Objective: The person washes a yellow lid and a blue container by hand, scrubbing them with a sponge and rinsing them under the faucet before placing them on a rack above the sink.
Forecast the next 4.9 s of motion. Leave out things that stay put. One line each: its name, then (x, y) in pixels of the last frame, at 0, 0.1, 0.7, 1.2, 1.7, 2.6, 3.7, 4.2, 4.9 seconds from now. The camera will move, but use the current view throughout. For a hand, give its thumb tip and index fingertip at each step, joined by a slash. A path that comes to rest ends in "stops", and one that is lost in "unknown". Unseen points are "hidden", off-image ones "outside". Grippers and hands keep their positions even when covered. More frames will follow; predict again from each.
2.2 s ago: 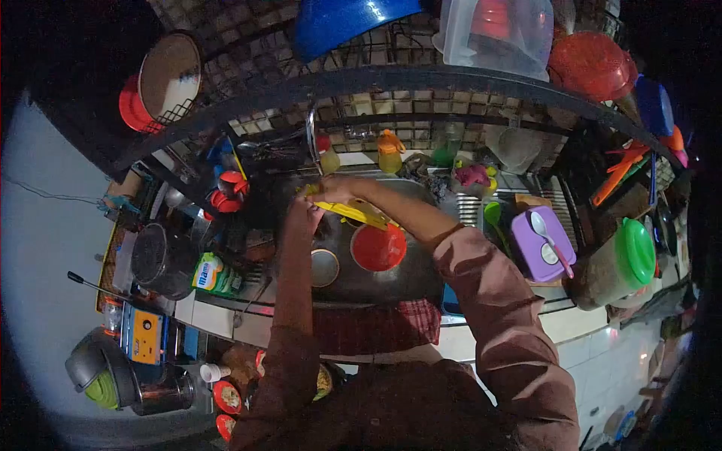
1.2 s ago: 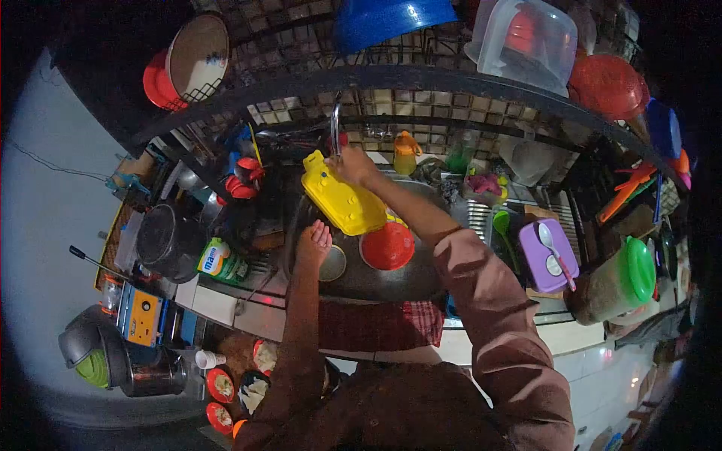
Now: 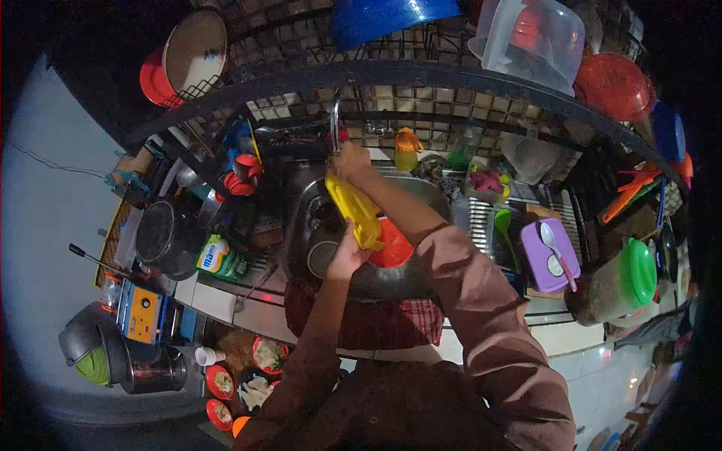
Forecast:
yellow plastic lid: (353, 210) (351, 209) (349, 204) (371, 212) (369, 212) (377, 210) (384, 224) (372, 221) (363, 213)
pink sponge: (485, 182) (485, 182) (485, 182) (485, 182) (488, 178) (376, 209) (384, 187) (390, 197) (385, 235)
left hand: (349, 218)/(372, 218) (350, 219)/(374, 219) (336, 230)/(341, 224) (359, 222)/(357, 212) (349, 212)/(349, 206) (360, 211)/(358, 206) (366, 215)/(363, 211) (354, 219)/(349, 212) (344, 213)/(339, 209)
right hand: (330, 166)/(338, 156) (319, 161)/(326, 151) (350, 169)/(352, 164) (456, 175)/(457, 167) (474, 187)/(472, 181) (368, 207)/(372, 206) (376, 184)/(378, 185) (386, 190)/(388, 199) (382, 245)/(373, 238)

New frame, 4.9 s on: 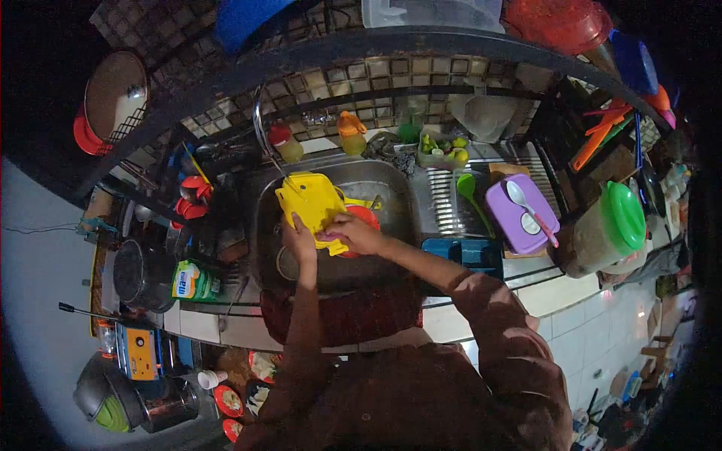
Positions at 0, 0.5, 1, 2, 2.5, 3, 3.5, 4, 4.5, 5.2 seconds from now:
yellow plastic lid: (314, 209) (315, 212) (314, 207) (297, 196) (306, 227) (313, 192) (305, 209) (299, 218) (305, 221) (313, 224)
pink sponge: (336, 229) (424, 136) (445, 152) stops
left hand: (294, 213)/(290, 210) (287, 211)/(287, 207) (293, 202)/(288, 196) (280, 204)/(281, 198) (285, 218)/(286, 218) (301, 203)/(300, 192) (290, 206)/(289, 199) (286, 221)/(286, 221) (290, 220)/(291, 219) (296, 222)/(298, 219)
right hand: (339, 238)/(328, 233) (426, 148)/(425, 138) (329, 179)/(332, 173) (269, 187)/(278, 186) (285, 185)/(286, 180) (251, 182)/(263, 191) (272, 182)/(258, 169) (275, 197)/(264, 172) (287, 194)/(279, 184) (277, 190)/(265, 183)

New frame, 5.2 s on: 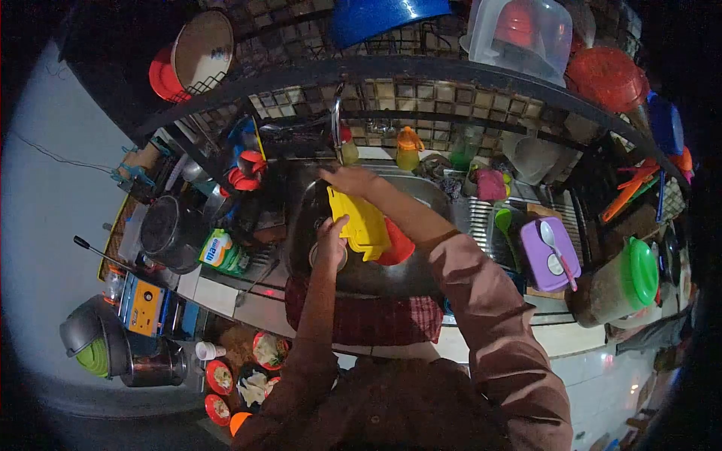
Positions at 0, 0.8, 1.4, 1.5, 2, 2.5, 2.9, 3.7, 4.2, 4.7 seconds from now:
yellow plastic lid: (360, 222) (365, 205) (346, 214) (348, 199) (356, 190) (347, 202) (354, 194) (352, 180) (356, 186) (335, 187)
left hand: (345, 217)/(347, 215) (347, 195)/(347, 195) (348, 234)/(338, 221) (348, 247)/(341, 234) (331, 275)/(333, 267) (329, 272)/(328, 264) (338, 276)/(339, 269) (332, 264)/(334, 256) (335, 265)/(337, 257) (317, 272)/(320, 264)
right hand: (335, 183)/(324, 174) (332, 173)/(333, 176) (329, 175)/(335, 173) (329, 173)/(336, 166) (338, 166)/(349, 162) (348, 182)/(355, 176) (325, 175)/(338, 160) (354, 159)/(350, 145) (333, 167)/(348, 156) (331, 164)/(341, 157)

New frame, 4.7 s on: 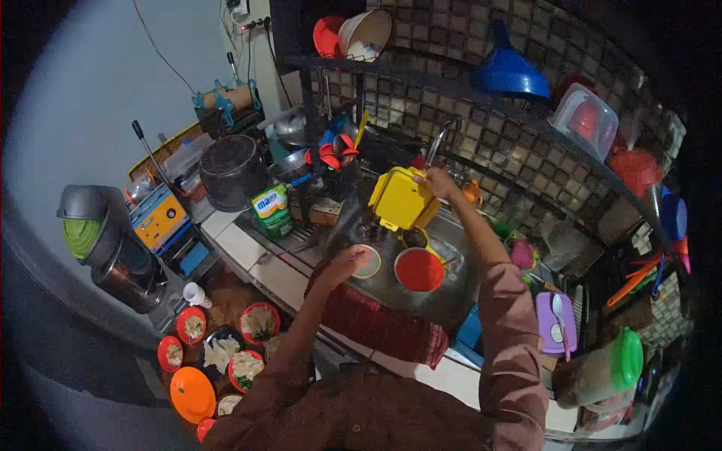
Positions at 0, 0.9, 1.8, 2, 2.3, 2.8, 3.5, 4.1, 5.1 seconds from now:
yellow plastic lid: (404, 200) (414, 215) (398, 30) (399, 33) (395, 47) stops
blue divided container: (472, 331) (472, 331) (472, 331) (472, 331) (472, 331) (472, 331) (466, 268) (404, 211) (413, 206)
left hand: (369, 254)/(369, 252) (380, 246)/(393, 256) (374, 262)/(383, 263) (370, 262)/(380, 262) (381, 262)/(389, 262) (435, 286)/(437, 290) (432, 270)/(429, 261) (369, 222)/(356, 200) (382, 199)/(373, 190)
right hand: (413, 177)/(420, 177) (444, 222)/(435, 206) (377, 40)/(387, 26) (361, 58)/(378, 46) (404, 116)/(402, 93) (501, 351)/(506, 350) (483, 327)/(480, 334) (438, 277)/(438, 281) (462, 254)/(460, 258)

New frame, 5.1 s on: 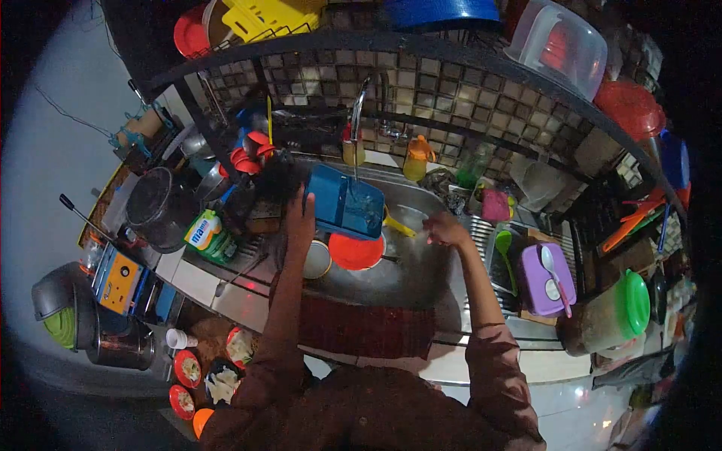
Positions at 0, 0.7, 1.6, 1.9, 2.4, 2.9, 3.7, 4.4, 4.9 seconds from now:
pink sponge: (495, 203) (495, 202) (487, 186) stops
blue divided container: (344, 203) (378, 209) (376, 184) (373, 182) (359, 220) (358, 231) (366, 196) (358, 195) (370, 209)
left hand: (312, 196)/(301, 186) (359, 184)/(351, 174) (362, 173)/(359, 159) (352, 170)/(347, 155) (344, 186)/(334, 183) (344, 193)/(334, 192) (334, 181)/(327, 174) (323, 181)/(315, 182) (328, 196)/(329, 201)
right hand: (425, 228)/(425, 232) (483, 214)/(486, 214) (473, 193)/(485, 191) stops

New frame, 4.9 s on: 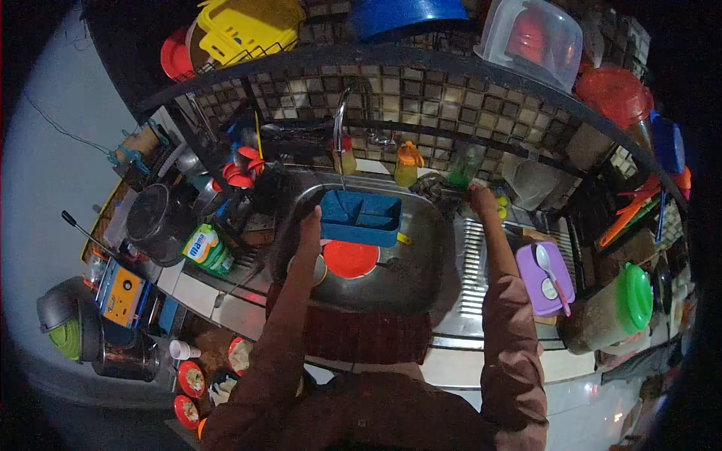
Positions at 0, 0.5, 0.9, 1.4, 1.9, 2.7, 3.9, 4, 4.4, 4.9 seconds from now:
blue divided container: (360, 218) (342, 209) (347, 200) (349, 198) (338, 226) (345, 230) (326, 242) (342, 224) (332, 241) (319, 250)
metal fork: (236, 286) (236, 286) (236, 286) (236, 286) (236, 286) (236, 286) (236, 286) (236, 286) (228, 289) (236, 217)
left hand: (318, 206)/(321, 211) (302, 215)/(312, 213) (322, 195)/(309, 186) (340, 201)/(332, 183) (308, 216)/(297, 210) (335, 224)/(323, 206) (337, 255)/(333, 234) (339, 256)/(334, 235) (339, 260)/(328, 241) (326, 261)/(320, 242)
right hand: (470, 194)/(473, 192) (468, 195)/(473, 194) (468, 193)/(474, 193) (467, 192)/(475, 191) (464, 203)/(468, 195) (405, 217)/(409, 209) (309, 199)/(314, 191) (279, 227)/(285, 221) (243, 273)/(243, 270) (283, 218)/(283, 207)

